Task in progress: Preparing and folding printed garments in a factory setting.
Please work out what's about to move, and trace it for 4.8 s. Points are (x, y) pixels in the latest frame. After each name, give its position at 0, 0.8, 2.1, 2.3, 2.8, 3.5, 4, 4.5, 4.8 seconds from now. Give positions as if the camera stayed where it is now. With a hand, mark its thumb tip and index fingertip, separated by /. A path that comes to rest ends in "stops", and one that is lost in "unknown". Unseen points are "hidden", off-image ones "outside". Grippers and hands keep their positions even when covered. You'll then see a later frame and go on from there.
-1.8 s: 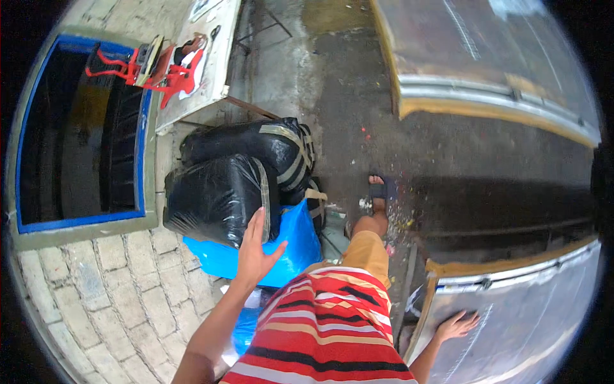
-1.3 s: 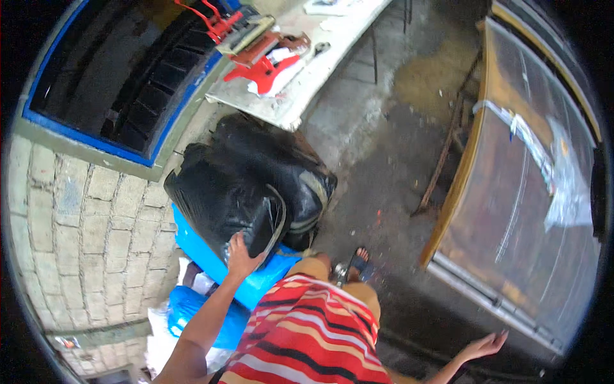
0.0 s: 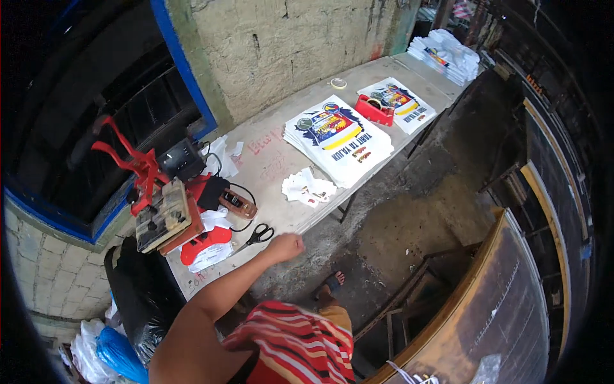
white printed fabric panel: (338, 137) (338, 137) (356, 113) (390, 112) (393, 115) (397, 100) stops
white printed fabric panel: hidden hidden (326, 150) (326, 150) (326, 150) (328, 145) (330, 132) stops
small printed logo strip: hidden (295, 168) hidden hidden (324, 186) hidden hidden hidden hidden
left hand: (304, 251)/(299, 252) (297, 173)/(295, 181) (321, 179)/(305, 175) (330, 173)/(314, 167) (333, 186)/(317, 183) (308, 170)/(306, 177) (314, 165)/(311, 172) (313, 188)/(308, 188) (308, 188)/(297, 183)
right hand: (409, 379)/(420, 377) (411, 168)/(406, 169) (391, 101)/(390, 102) (418, 97)/(417, 97) (427, 110)/(426, 108) (380, 133)/(375, 124) (376, 139)/(370, 128) (387, 136)/(382, 124) (379, 137)/(371, 126)

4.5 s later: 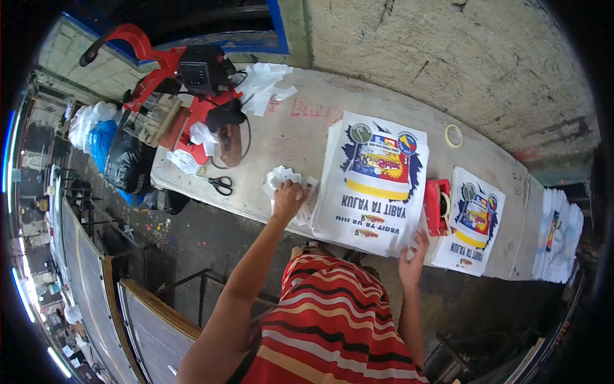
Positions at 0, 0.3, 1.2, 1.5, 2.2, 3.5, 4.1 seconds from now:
small printed logo strip: hidden hidden (346, 216) (333, 229) (368, 213) (371, 219) (365, 219)
left hand: (304, 196)/(300, 192) (301, 191)/(297, 177) (350, 219)/(349, 221) (324, 228)/(324, 225) (352, 210)/(348, 209) (354, 219)/(362, 214) (370, 241)/(373, 221)
right hand: (406, 246)/(419, 232) (399, 237)/(408, 221) (351, 229)/(350, 227) (344, 231)/(343, 231) (385, 217)/(384, 219) (381, 221)/(387, 223) (446, 227)/(450, 224)

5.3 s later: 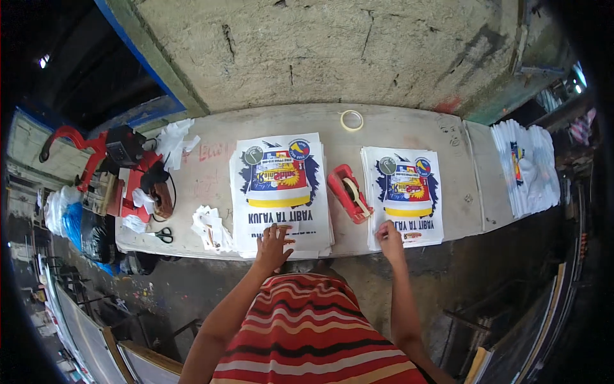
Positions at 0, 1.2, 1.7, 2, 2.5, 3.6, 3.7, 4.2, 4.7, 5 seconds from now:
left hand: (291, 251)/(286, 228) (302, 255)/(298, 228) (310, 249)/(309, 219) (312, 245)/(309, 215) (306, 239)/(305, 217) (307, 253)/(295, 224) (308, 254)/(296, 225) (306, 243)/(299, 223) (307, 238)/(298, 220) (302, 248)/(294, 228)
right hand: (378, 232)/(381, 228) (343, 210)/(348, 208) (376, 200)/(375, 198) (376, 191)/(378, 188) (381, 199)/(386, 190) (280, 227)/(280, 226) (270, 227)/(270, 225) (274, 222)/(276, 219) (276, 219)/(286, 214) (321, 211)/(330, 208)

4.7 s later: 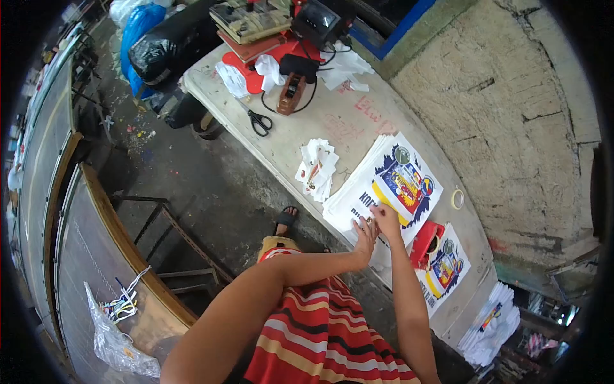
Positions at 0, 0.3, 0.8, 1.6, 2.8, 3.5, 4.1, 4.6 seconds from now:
white printed fabric panel: (395, 189) (395, 189) (400, 212) (431, 268) (441, 273) stops
white printed fabric panel: hidden hidden (510, 315) (510, 315) (415, 184) (405, 192) (397, 192) (397, 192)
small printed logo strip: (367, 223) (366, 225) (381, 255) (410, 293) (422, 301) stops
left hand: (370, 244)/(377, 226) (362, 248)/(371, 229) (353, 266)/(360, 245) (342, 205)/(334, 194) (332, 155)/(330, 156) (343, 185)/(342, 173) (324, 163)/(322, 156) (322, 127)/(321, 135)
right hand: (371, 212)/(379, 216) (398, 236)/(403, 239) (409, 250)/(414, 250) (432, 303)/(435, 305) (388, 250)/(402, 242) (388, 253)/(402, 244) (386, 257)/(395, 248) (382, 264)/(386, 256)

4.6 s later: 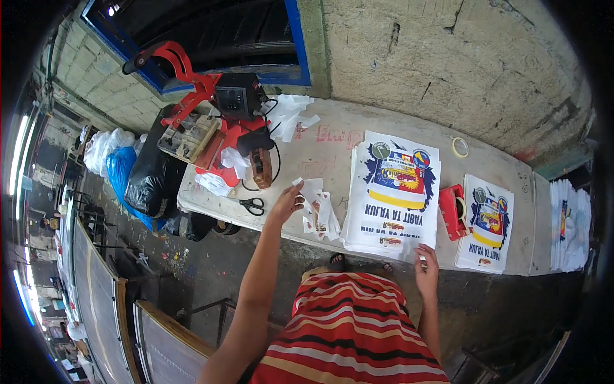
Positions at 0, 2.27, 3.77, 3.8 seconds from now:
small printed logo strip: hidden (305, 189) (390, 226) (390, 226)
blank white paper strip: (298, 181) (306, 154) stops
left hand: (299, 179)/(304, 185) (301, 186)/(302, 182) (381, 225)/(377, 222) (381, 225)/(377, 222)

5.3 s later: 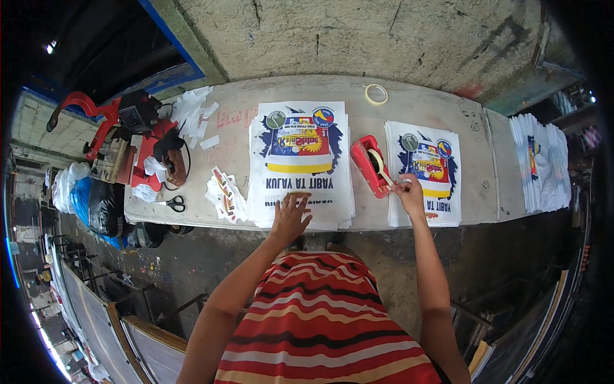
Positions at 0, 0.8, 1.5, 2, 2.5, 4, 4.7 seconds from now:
left hand: (308, 217)/(307, 196) (311, 218)/(308, 197) (311, 213)/(309, 196) (318, 220)/(316, 196) (318, 222)/(305, 195) (328, 218)/(315, 195) (327, 216)/(315, 195)
right hand: (394, 186)/(398, 179) (343, 204)/(346, 190) (319, 194)/(321, 181) (392, 164)/(395, 162) (396, 181)/(397, 178) (295, 187)/(296, 185) (300, 182)/(310, 172)

